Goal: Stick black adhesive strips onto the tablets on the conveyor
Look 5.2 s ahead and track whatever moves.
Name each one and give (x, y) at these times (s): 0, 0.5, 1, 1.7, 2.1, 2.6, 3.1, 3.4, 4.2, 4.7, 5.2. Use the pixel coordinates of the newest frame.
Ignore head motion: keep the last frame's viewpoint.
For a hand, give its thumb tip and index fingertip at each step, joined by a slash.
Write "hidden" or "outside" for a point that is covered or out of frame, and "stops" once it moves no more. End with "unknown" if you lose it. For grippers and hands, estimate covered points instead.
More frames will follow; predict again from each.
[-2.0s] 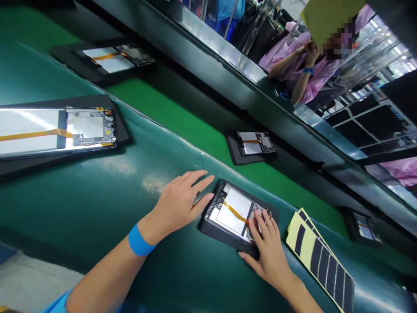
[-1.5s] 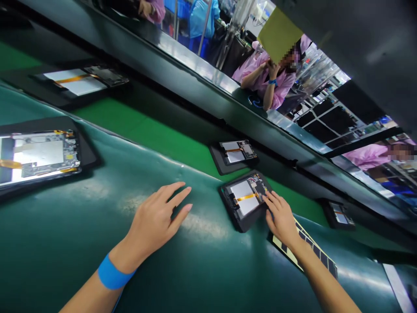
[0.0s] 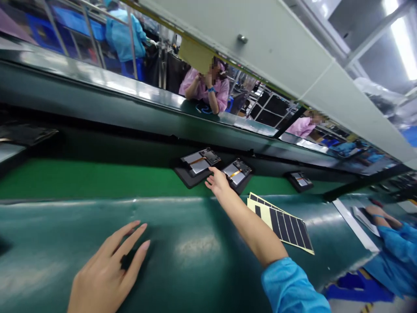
open tablet on black foam pad: (199, 163) (196, 157) (201, 174) (197, 246) (198, 243) (199, 240) (195, 243) (198, 241) (199, 241) (199, 246) (196, 248)
yellow sheet of black adhesive strips: (283, 226) (283, 226) (283, 226) (283, 226) (283, 226) (283, 226) (283, 226) (288, 236) (284, 234) (270, 244) (270, 244)
black adhesive strip: (127, 259) (127, 257) (124, 258) (144, 257) (156, 256) (163, 253) (156, 257) (156, 259) (155, 258) hidden hidden
left hand: (142, 244)/(146, 225) (140, 243)/(144, 226) (139, 241)/(143, 227) (152, 247)/(156, 244) (160, 249)/(163, 247) (169, 245)/(166, 247) (160, 250)/(164, 247) (157, 251)/(165, 244) (158, 249)/(164, 242) (158, 250)/(166, 244) (159, 249)/(165, 247)
right hand: (213, 166)/(212, 168) (200, 158)/(198, 161) (212, 170)/(209, 171) outside (186, 253)/(179, 240) (185, 257)/(181, 242) (200, 248)/(195, 231) (259, 223)/(265, 206) (268, 234)/(267, 220) (267, 213)/(269, 204) (252, 224)/(250, 215)

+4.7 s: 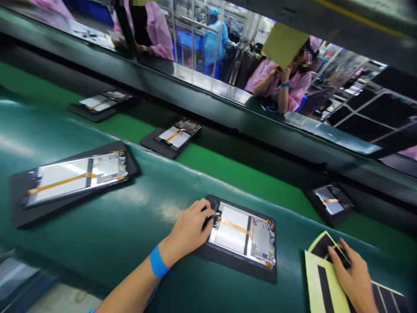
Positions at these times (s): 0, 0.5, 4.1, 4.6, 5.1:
open tablet on black foam pad: (242, 235) (241, 235) (91, 169) stops
open tablet on black foam pad: (176, 136) (176, 136) (176, 136) (176, 136) (202, 151)
left hand: (208, 218)/(214, 217) (209, 218)/(213, 219) (226, 218)/(226, 216) (227, 233)/(227, 219) (220, 230)/(223, 217)
right hand: (328, 249)/(334, 239) (304, 249)/(303, 237) (114, 164)/(127, 162) (230, 144)/(237, 146) (227, 143)/(227, 146)

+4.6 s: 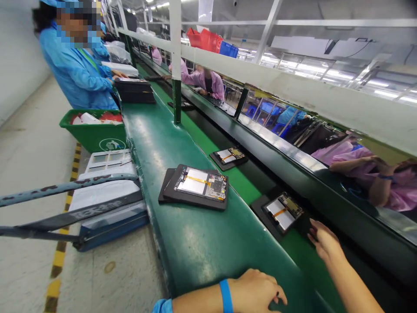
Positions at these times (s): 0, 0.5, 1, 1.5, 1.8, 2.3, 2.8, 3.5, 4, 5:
open tablet on black foam pad: (283, 211) (285, 212) (317, 233) outside outside outside outside outside outside outside
black adhesive strip: hidden hidden (266, 282) (260, 261) (263, 270) hidden hidden hidden hidden hidden
left hand: outside/(286, 308) outside/(285, 300) (277, 296)/(282, 292) (269, 268)/(269, 264) (270, 275)/(271, 272) (265, 285)/(268, 283) (266, 292)/(269, 290) (265, 302)/outside (263, 302)/outside (254, 302)/(276, 309)
right hand: (308, 215)/(314, 221) (297, 210)/(295, 212) (336, 237)/(329, 235) outside outside outside/(280, 312) outside outside outside outside

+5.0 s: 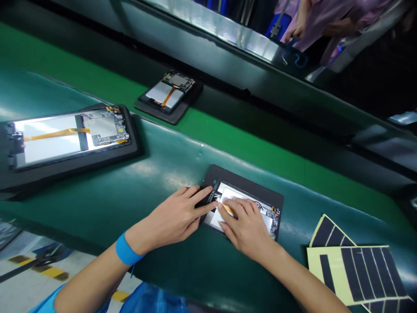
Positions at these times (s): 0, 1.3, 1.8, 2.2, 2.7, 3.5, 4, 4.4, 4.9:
open tablet on black foam pad: (242, 213) (233, 222) (233, 222) (233, 222) (241, 219) (244, 216) (242, 213) (243, 212) (265, 175)
left hand: (198, 213)/(218, 204) (214, 206)/(222, 218) (214, 210)/(204, 220) (216, 210)/(213, 230) (198, 196)/(210, 199) (202, 212)/(219, 208) (202, 214)/(222, 201) (206, 217)/(221, 200) (206, 190)/(214, 178)
right hand: (223, 221)/(218, 207) (208, 201)/(200, 192) (210, 201)/(208, 205) (221, 197)/(217, 203) (220, 204)/(220, 209) (220, 200)/(219, 204) (235, 204)/(232, 196) (221, 243)/(217, 218) (254, 190)/(247, 177)

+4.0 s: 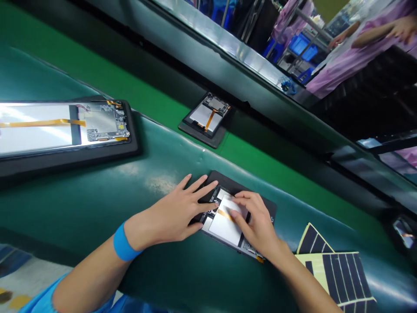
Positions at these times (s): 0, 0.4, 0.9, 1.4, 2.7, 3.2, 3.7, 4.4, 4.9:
open tablet on black foam pad: (236, 220) (239, 220) (261, 185) (322, 181) stops
open tablet on black foam pad: (208, 116) (208, 116) (208, 116) (208, 116) (238, 121) (294, 219) (247, 210) (240, 215) (233, 214)
black adhesive strip: hidden hidden hidden hidden hidden (175, 178) (188, 181) hidden hidden
left hand: (200, 220)/(221, 207) (205, 223)/(220, 206) (208, 195)/(216, 184) (200, 172)/(207, 174) (198, 170)/(199, 171) (196, 180)/(197, 178) (206, 184)/(202, 180) (202, 185)/(204, 182) (195, 189)/(196, 192)
right hand: (235, 210)/(232, 202) (217, 251)/(214, 224) (249, 197)/(244, 184) (250, 155)/(248, 151) (240, 132)/(238, 134) (278, 231)/(264, 225) (209, 284)/(198, 260) (262, 225)/(265, 210) (219, 233)/(214, 220)

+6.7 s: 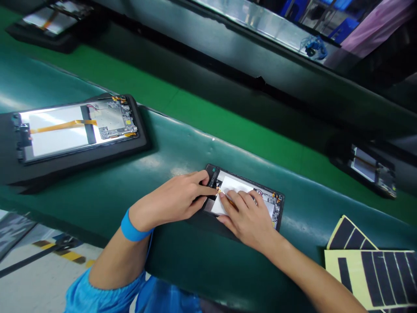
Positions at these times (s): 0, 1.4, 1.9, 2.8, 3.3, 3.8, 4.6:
open tablet on black foam pad: (244, 200) (242, 200) (244, 200) (241, 208) stops
black adhesive strip: hidden hidden hidden (177, 178) (177, 174) (172, 175) (188, 172)
left hand: (205, 196)/(223, 194) (203, 199)/(218, 196) (205, 201)/(218, 191) (160, 151)/(199, 137) (189, 180)/(176, 125) (190, 178)/(161, 125) (207, 184)/(200, 132)
right hand: (219, 216)/(219, 196) (238, 203)/(221, 193) (236, 203)/(220, 193) (225, 194)/(219, 193) (199, 187)/(196, 191) (187, 183)/(190, 188) (212, 175)/(207, 177)

